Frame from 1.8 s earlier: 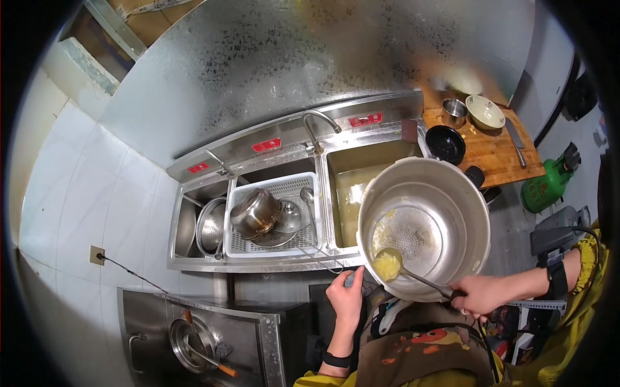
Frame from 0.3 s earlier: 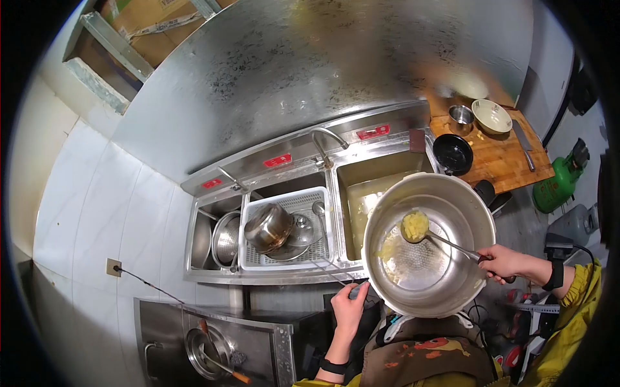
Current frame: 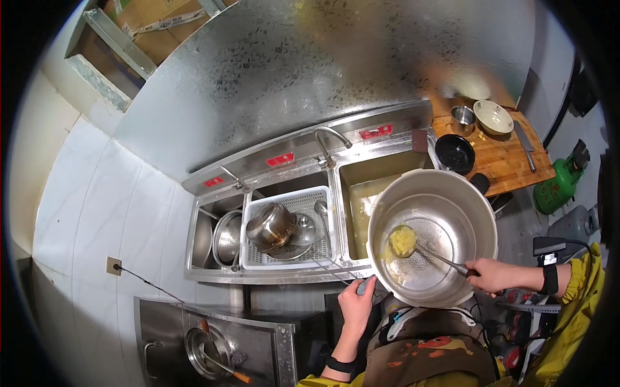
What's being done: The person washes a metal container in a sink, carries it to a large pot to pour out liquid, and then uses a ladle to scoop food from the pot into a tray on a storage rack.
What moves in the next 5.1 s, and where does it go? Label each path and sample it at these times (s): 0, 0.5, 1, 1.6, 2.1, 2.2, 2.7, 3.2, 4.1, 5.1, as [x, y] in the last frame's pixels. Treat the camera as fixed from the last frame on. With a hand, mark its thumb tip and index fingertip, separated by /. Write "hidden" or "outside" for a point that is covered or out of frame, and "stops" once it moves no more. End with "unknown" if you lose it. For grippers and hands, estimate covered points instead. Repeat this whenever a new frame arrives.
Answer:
large metal pressure cooker pot: [432, 239] [432, 237] [430, 236] [430, 233] [428, 244] [424, 240] [413, 229] [407, 225] stops
long-handled steel ladle: [441, 258] [456, 247] [440, 231] [421, 269] [458, 247] [462, 246] [489, 252] [526, 259] [534, 228] [493, 249]
left hand: [373, 279]/[364, 281] [372, 275]/[362, 279] [370, 274]/[360, 276] [372, 276]/[363, 279] [370, 283]/[361, 284] [367, 280]/[359, 280] [378, 280]/[367, 279] [394, 294]/[393, 285] [427, 296]/[426, 287] [426, 300]/[423, 289]
right hand: [471, 279]/[474, 279] [480, 268]/[478, 264] [466, 249]/[472, 249] [441, 279]/[444, 281] [495, 265]/[481, 260] [500, 272]/[487, 263] [524, 300]/[514, 283] [549, 326]/[545, 303] [564, 275]/[554, 255] [531, 302]/[526, 276]

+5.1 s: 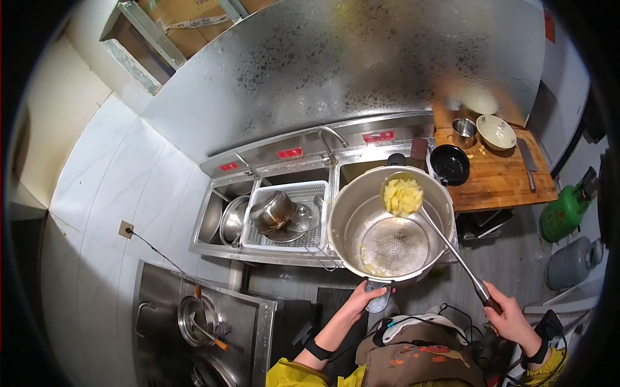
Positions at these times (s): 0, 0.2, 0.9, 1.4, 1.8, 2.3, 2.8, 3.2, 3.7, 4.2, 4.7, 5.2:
large metal pressure cooker pot: [390, 226] [391, 227] [386, 220] [381, 205] [378, 207] [383, 209] [387, 209] [395, 207] [395, 207] [395, 207] [395, 207] hidden
long-handled steel ladle: [451, 249] [451, 252] [471, 237] [489, 222] [498, 221] [507, 218] [518, 218] [557, 245] [583, 244] [594, 185] [581, 129] [542, 73]
left hand: [384, 290]/[387, 280] [384, 291]/[387, 282] [377, 260]/[382, 258] [378, 210]/[384, 214] [378, 195]/[383, 198] [383, 194]/[389, 198] [377, 196]/[385, 213] [426, 224]/[423, 221] [550, 225]/[549, 225] [582, 184]/[581, 191] [575, 149]/[577, 157] [548, 99]/[553, 105]
right hand: [488, 313]/[486, 284] [488, 315]/[485, 286] [499, 307]/[498, 277] [508, 290]/[508, 262] [513, 292]/[515, 265] [519, 292]/[521, 267] [528, 289]/[529, 267] [560, 298]/[557, 285] [584, 274]/[581, 271] [602, 205]/[599, 206] [590, 140]/[590, 141] [554, 80]/[553, 81]

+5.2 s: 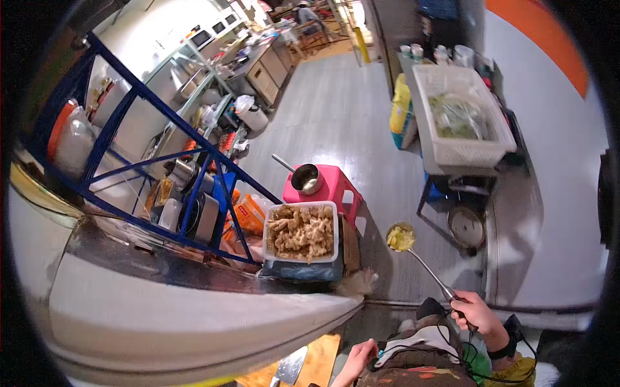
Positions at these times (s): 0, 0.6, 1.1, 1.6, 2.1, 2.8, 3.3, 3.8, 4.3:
long-handled steel ladle: [429, 271] [373, 123] [337, 83] [296, 71] [224, 90] [163, 138] [162, 148] [165, 136] [247, 95]
left hand: [371, 340]/[377, 354] [334, 173]/[347, 182] [310, 94]/[315, 100] [279, 89]/[284, 90] [234, 105]/[239, 102] [219, 123]/[223, 120] [216, 122]/[218, 116] [237, 101]/[237, 98] [285, 72]/[282, 72]
right hand: [453, 304]/[449, 303] [394, 129]/[393, 130] [350, 83]/[348, 83] [306, 64]/[308, 66] [236, 77]/[235, 81] [174, 129]/[171, 131] [175, 136]/[168, 139] [174, 125]/[172, 130] [232, 88]/[236, 93]

